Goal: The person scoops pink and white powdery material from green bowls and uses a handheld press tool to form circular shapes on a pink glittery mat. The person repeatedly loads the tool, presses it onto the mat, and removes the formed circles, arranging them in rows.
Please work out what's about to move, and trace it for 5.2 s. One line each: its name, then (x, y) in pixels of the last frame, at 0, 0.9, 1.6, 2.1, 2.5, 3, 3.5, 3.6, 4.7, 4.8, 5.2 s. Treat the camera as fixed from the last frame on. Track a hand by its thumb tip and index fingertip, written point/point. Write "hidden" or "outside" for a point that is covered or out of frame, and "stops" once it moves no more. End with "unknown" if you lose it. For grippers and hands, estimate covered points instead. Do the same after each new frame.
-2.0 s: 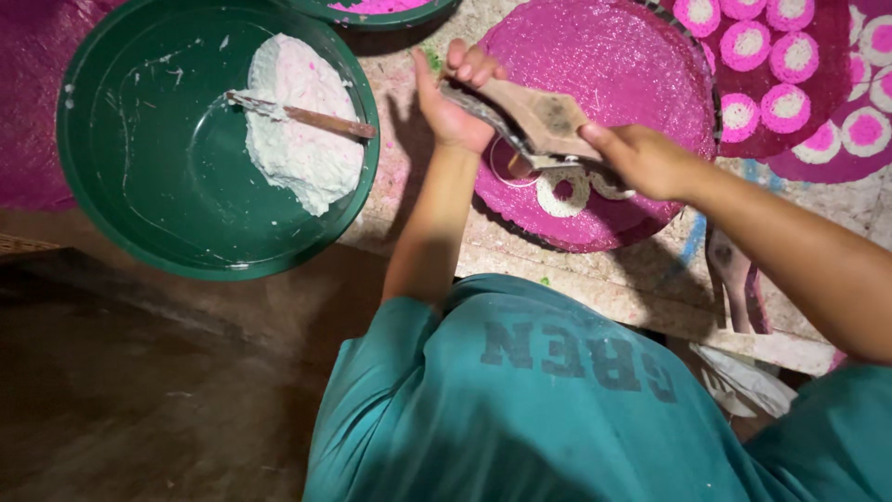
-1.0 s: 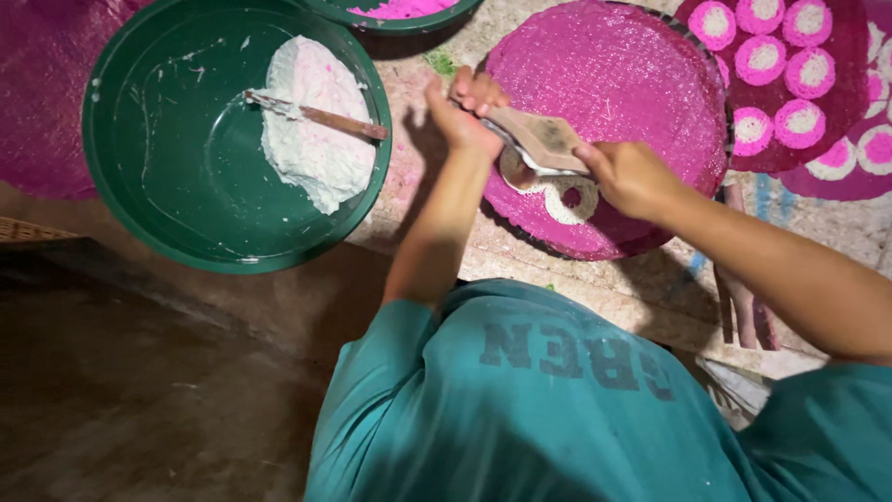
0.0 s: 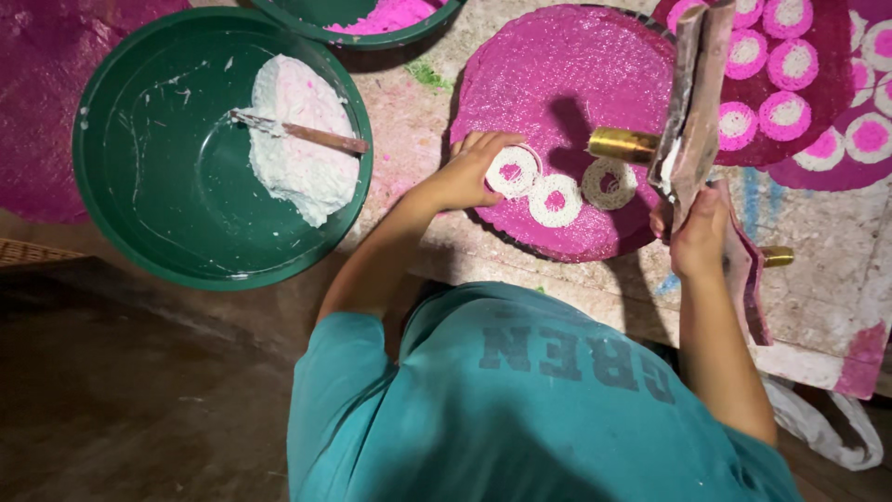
wooden hand press with brass barrel: (683, 139) (682, 153) (676, 165) (680, 171) (678, 174) (682, 172) (683, 174) (682, 176) (563, 267) (537, 326) (458, 386)
thin white guide ring: (510, 172) (510, 175) (512, 172) (513, 172) (511, 173) (513, 170) (513, 169) (512, 167) (482, 66) stops
left hand: (496, 203)/(521, 141) (504, 204)/(511, 190) (518, 206)/(512, 197) (493, 190)/(509, 186) (494, 202)/(515, 190) (510, 205)/(514, 133) (527, 192)/(527, 134) (522, 185)/(522, 132) (616, 305)/(618, 298) (614, 366)/(618, 369) (450, 370)/(471, 340)
right hand: (718, 192)/(667, 186) (718, 201)/(670, 185) (706, 211)/(653, 206) (707, 218)/(653, 215) (704, 220)/(650, 218) (706, 222)/(652, 219) (705, 221)/(652, 219) (704, 223)/(652, 220) (625, 317)/(656, 272) (610, 357)/(638, 292) (522, 406)/(539, 354)

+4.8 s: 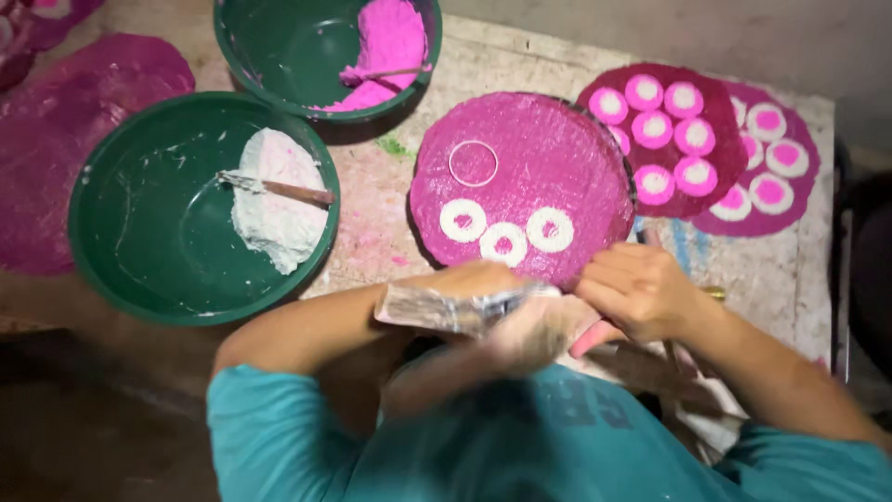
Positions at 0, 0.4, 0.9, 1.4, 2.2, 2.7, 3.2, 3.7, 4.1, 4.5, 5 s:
wooden hand press with brass barrel: (509, 323) (438, 373) (145, 267) (143, 204) (144, 172) (65, 117) (60, 113) (13, 134) (37, 138) (41, 132) (150, 167)
wooden spatula coated in white dough: (279, 188) (279, 188) (279, 188) (249, 181) (181, 164) (192, 164) (196, 167) (262, 109) (274, 103) (276, 131) (256, 144)
left hand: (577, 359)/(583, 365) (432, 361)/(452, 341) (119, 295)/(182, 264) (168, 227)/(170, 215) (163, 169)/(134, 124) (81, 117)/(37, 91) (68, 114)/(25, 76) (66, 128)/outside (77, 133)/(9, 106) (82, 125)/(11, 98) (166, 180)/(117, 125)
right hand: (571, 346)/(590, 288) (489, 370)/(508, 341) (285, 167)/(265, 152) (285, 154)/(279, 138) (164, 162)/(124, 142) (198, 185)/(179, 160) (204, 175)/(187, 156) (270, 121)/(259, 105) (276, 111)/(281, 106) (278, 141)/(275, 137) (237, 131)/(246, 132)

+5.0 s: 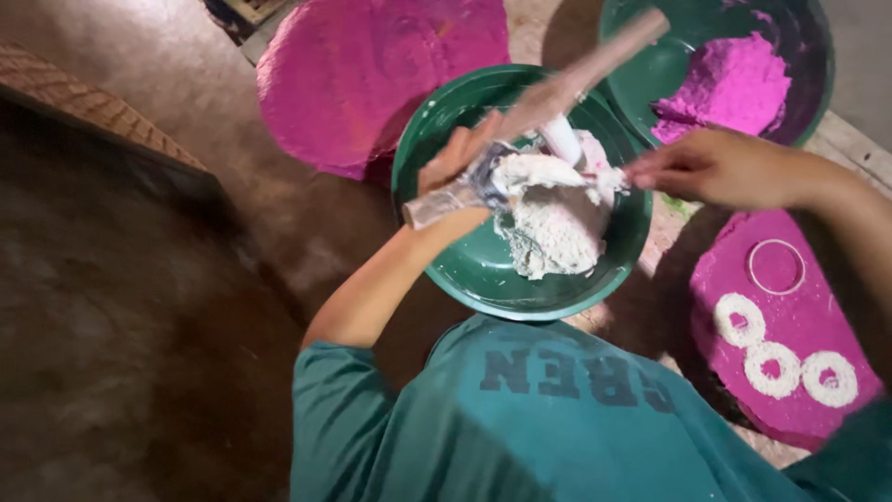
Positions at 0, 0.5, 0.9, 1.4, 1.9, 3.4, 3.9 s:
wooden hand press with brass barrel: (499, 170) (486, 175) (499, 187) (497, 185) (469, 123) (709, 300) (844, 442)
wooden spatula coated in white dough: (585, 180) (568, 191) (536, 197) (533, 192) (514, 206) (552, 183) (552, 183)
left hand: (504, 186)/(496, 124) (503, 198)/(503, 153) (510, 198)/(513, 150) (499, 186)/(502, 138) (500, 130)/(489, 88) (645, 322)/(675, 289) (802, 455)/(812, 426)
right hand: (637, 188)/(624, 184) (635, 220)/(623, 201) (577, 220)/(571, 206) (578, 215)/(574, 200) (556, 226)/(546, 193) outside outside

